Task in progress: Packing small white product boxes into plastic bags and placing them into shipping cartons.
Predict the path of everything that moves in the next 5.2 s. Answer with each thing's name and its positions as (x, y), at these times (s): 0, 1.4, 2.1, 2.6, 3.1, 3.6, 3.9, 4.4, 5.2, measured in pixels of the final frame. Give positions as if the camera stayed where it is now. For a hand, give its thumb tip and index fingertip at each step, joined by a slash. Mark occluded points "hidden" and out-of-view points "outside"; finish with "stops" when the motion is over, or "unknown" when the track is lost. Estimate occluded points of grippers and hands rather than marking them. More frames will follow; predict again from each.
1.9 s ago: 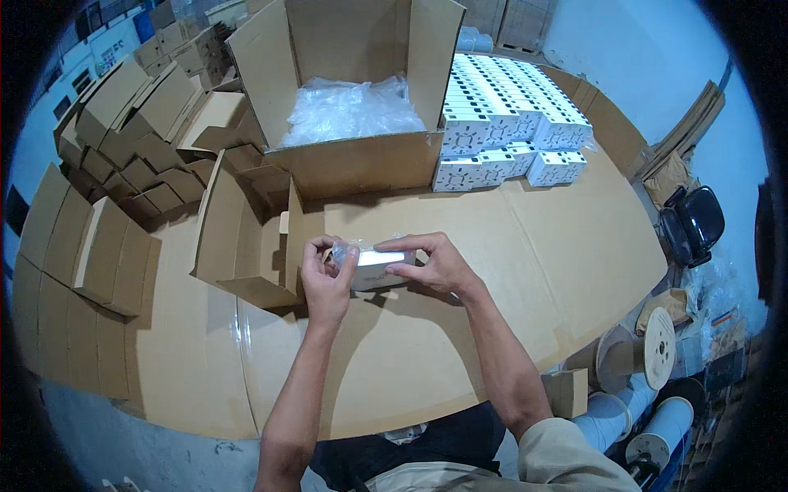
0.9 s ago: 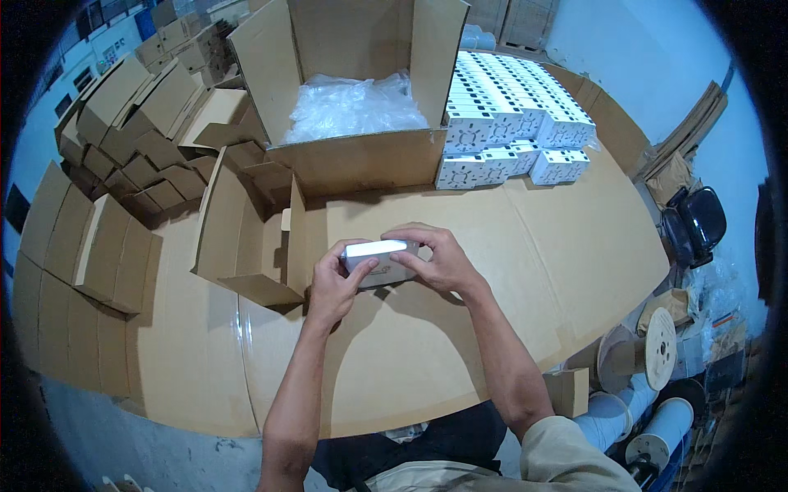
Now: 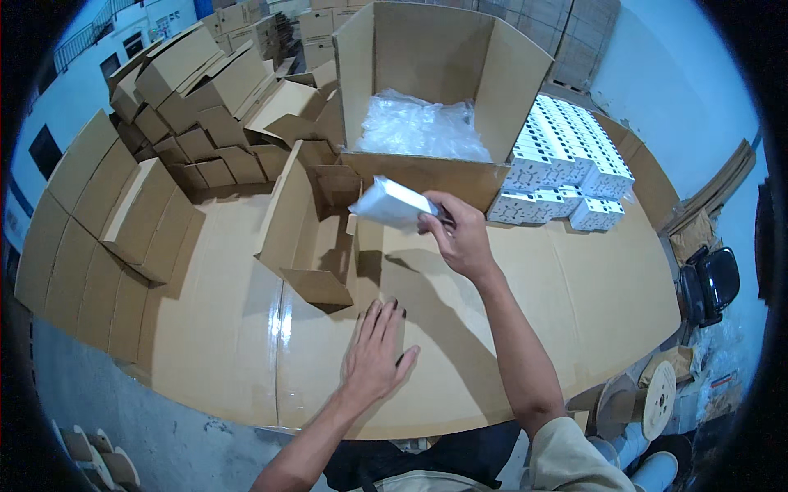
white product box wrapped in plastic bag: (394, 205) (338, 191) stops
small white product box with logo: (614, 215) (614, 215) (614, 215) (614, 215) (610, 218) (606, 229) (610, 237) (543, 244) (434, 239)
left hand: (413, 349)/(397, 307) (415, 348)/(402, 312) (415, 324)/(401, 288) (405, 260)/(402, 235) (399, 260)/(398, 236) (397, 259)/(395, 236) (399, 259)/(397, 236) (410, 258)/(411, 242) (409, 245)/(408, 236)
right hand: (423, 217)/(423, 201) (362, 189)/(360, 181) (419, 242)/(415, 228) (580, 247)/(579, 235) (608, 236)/(615, 213) (610, 238)/(611, 224) (612, 245)/(613, 235) (547, 251)/(549, 236) (455, 255)/(453, 244)

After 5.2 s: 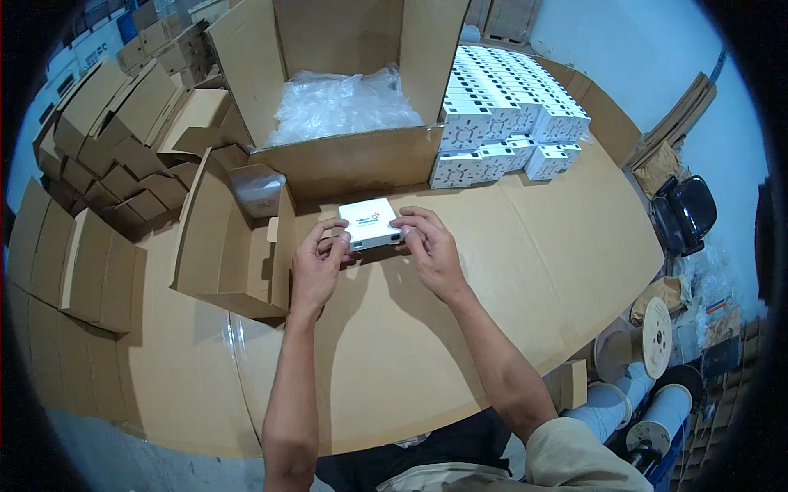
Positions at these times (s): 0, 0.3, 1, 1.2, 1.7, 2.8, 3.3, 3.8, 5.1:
clear plastic bag: hidden hidden hidden hidden hidden (340, 94) (352, 65) (356, 38) (384, 262)
left hand: (346, 235)/(345, 225) (351, 242)/(338, 220) (351, 246)/(344, 229) (351, 249)/(342, 226) (325, 224)/(322, 201) (348, 98)/(329, 94) (340, 65)/(333, 69) (341, 48)/(334, 56) (355, 255)/(348, 259)
right hand: (400, 236)/(396, 224) (397, 234)/(398, 223) (400, 240)/(405, 220) (403, 242)/(405, 219) (421, 234)/(414, 213) (419, 237)/(415, 222) (420, 237)/(414, 225) (421, 228)/(417, 219) (405, 258)/(398, 254)

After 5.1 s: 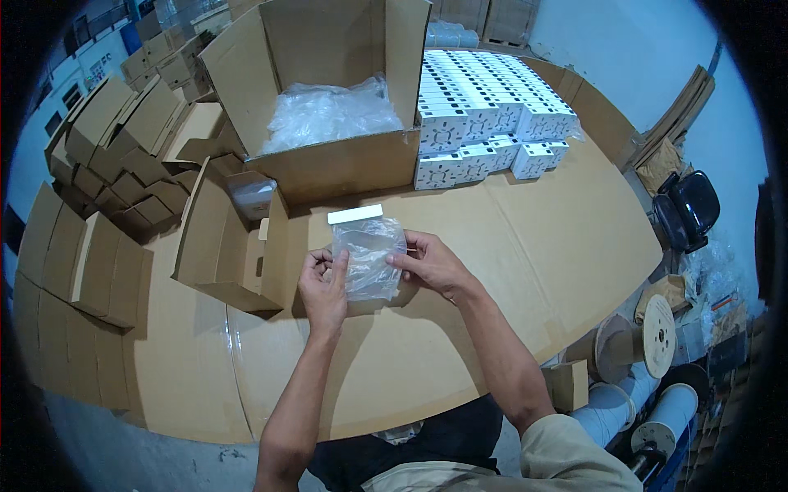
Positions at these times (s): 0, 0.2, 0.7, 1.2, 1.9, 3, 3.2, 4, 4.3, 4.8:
clear plastic bag: (368, 260) (376, 267) (389, 284) (394, 287) (384, 276) (350, 245) (345, 245) (363, 279) (358, 277) (360, 270)
left hand: (341, 253)/(336, 258) (350, 257)/(341, 261) (369, 270)/(362, 261) (380, 281)/(367, 277) (363, 265)/(359, 268) (320, 249)/(322, 254) (313, 250)/(309, 249) (358, 264)/(350, 253) (340, 254)/(337, 248) (331, 252)/(329, 247)
right hand: (387, 256)/(382, 252) (395, 245)/(392, 243) (399, 252)/(397, 232) (401, 249)/(405, 240) (395, 256)/(399, 250) (389, 248)/(390, 230) (368, 271)/(368, 259) (377, 258)/(374, 255) (382, 250)/(378, 247) (389, 234)/(384, 231)

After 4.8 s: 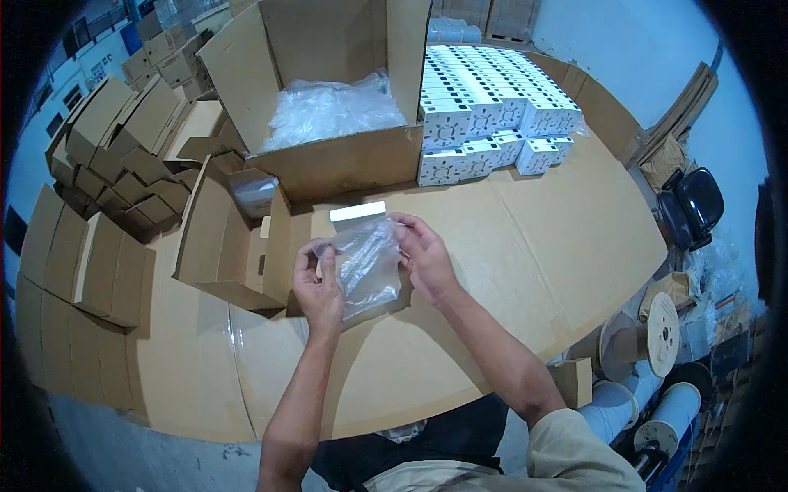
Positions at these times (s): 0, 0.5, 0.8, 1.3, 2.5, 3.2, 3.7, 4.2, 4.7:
small white product box with logo: (358, 220) (358, 220) (358, 220) (358, 220) (358, 220) (358, 220) (359, 220) (382, 183) (373, 208)
clear plastic bag: (364, 267) (355, 272) (369, 274) (372, 266) (380, 281) (375, 266) (371, 266) stops
left hand: (335, 249)/(333, 244) (304, 246)/(311, 243) (321, 250)/(325, 247) (334, 253)/(326, 243) (379, 281)/(370, 259) (381, 286)/(363, 255) (379, 285)/(361, 255) stops
right hand: (393, 231)/(389, 228) (381, 245)/(385, 257) (395, 233)/(388, 244) (405, 229)/(401, 244) (384, 273)/(384, 261) (405, 203)/(399, 188) (384, 223)/(382, 200) (411, 200)/(421, 188) (411, 205)/(418, 198)

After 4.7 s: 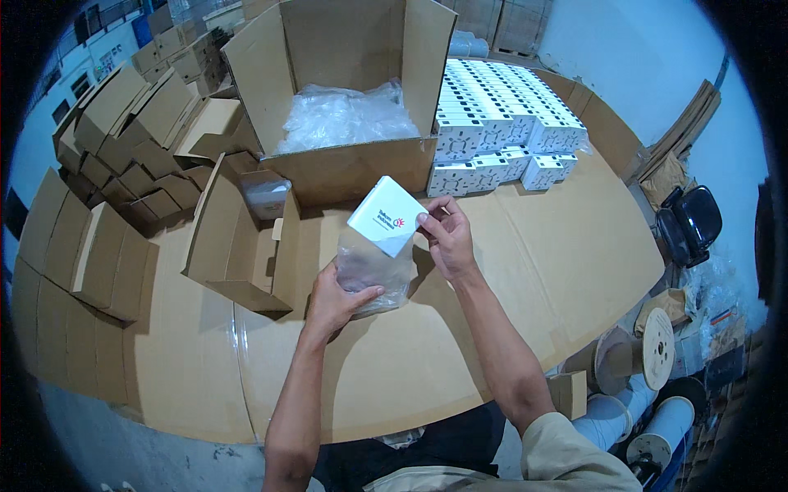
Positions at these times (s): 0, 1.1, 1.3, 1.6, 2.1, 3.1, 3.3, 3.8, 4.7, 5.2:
small white product box with logo: (387, 216) (364, 245) (365, 245) (368, 262) (372, 269) (372, 264) (371, 263) (373, 260) stops
clear plastic bag: (376, 271) (366, 265) (368, 264) (368, 264) (369, 263) (371, 261) (370, 261) (371, 255) stops
left hand: (381, 292)/(363, 261) (353, 255)/(358, 255) (354, 255)/(357, 254) (357, 254)/(357, 252) (345, 247)/(351, 246) (361, 256)/(362, 251) (354, 250)/(354, 248) (348, 237)/(341, 251) (349, 239)/(342, 250) (376, 262)/(376, 250)
right hand: (421, 215)/(428, 208) (401, 230)/(399, 230) (393, 245)/(388, 248) (390, 243)/(384, 243) (389, 241)/(384, 237) (389, 253)/(382, 242) (386, 250)/(385, 247) (385, 236)/(392, 236) (386, 253)/(380, 238) (388, 252)/(382, 239)

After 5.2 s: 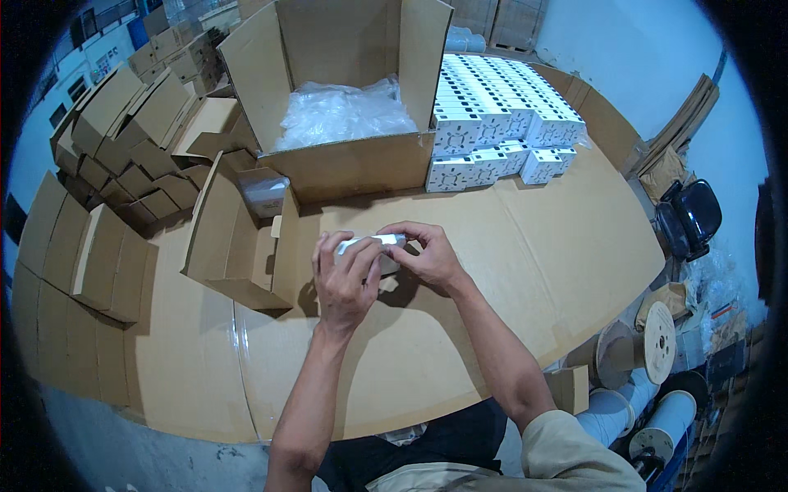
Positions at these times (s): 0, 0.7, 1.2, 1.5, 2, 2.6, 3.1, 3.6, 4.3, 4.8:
small white product box with logo: (373, 253) (369, 257) (368, 257) (353, 208) (268, 181) (259, 196) (265, 204) (260, 195) stops
clear plastic bag: (373, 253) (369, 257) (368, 257) (352, 208) (266, 182) (258, 195) (264, 203) (260, 195) stops
left hand: (374, 258)/(374, 246) (368, 253)/(355, 233) (368, 265)/(352, 245) (364, 319)/(331, 282) (367, 358)/(339, 322) (367, 358)/(341, 322) (367, 358)/(340, 321) (366, 333)/(344, 296) (359, 247)/(348, 220) (356, 248)/(345, 221)
right hand: (386, 249)/(380, 235) (386, 250)/(381, 238) (385, 250)/(381, 234) (379, 210)/(377, 197) (295, 182)/(296, 169) (280, 191)/(277, 178) (284, 198)/(284, 194) (324, 226)/(319, 197) (540, 192)/(541, 170) (551, 186)/(552, 164)

